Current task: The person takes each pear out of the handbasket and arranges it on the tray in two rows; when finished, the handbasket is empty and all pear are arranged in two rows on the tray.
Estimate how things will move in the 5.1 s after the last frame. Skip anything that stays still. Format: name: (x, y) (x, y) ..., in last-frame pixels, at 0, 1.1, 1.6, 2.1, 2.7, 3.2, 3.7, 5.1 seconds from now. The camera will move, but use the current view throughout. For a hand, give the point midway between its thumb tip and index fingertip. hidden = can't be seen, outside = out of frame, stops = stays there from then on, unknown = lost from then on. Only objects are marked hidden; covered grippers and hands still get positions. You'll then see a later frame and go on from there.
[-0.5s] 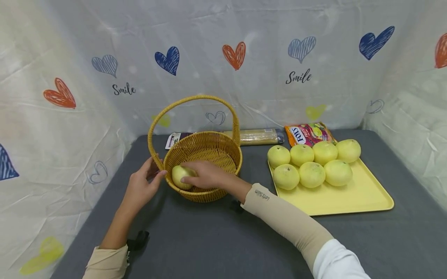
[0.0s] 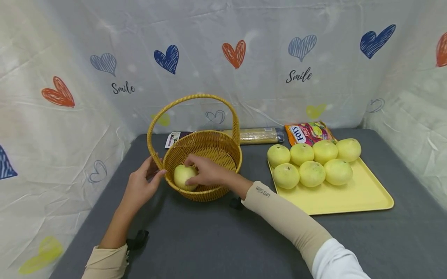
pale yellow pear: (185, 177) (191, 178) (196, 176) (203, 173) (218, 170) (241, 169) (271, 164) (356, 150)
right hand: (183, 176) (185, 177) (190, 176) (200, 171) (214, 169) (239, 167) (271, 161) (356, 144)

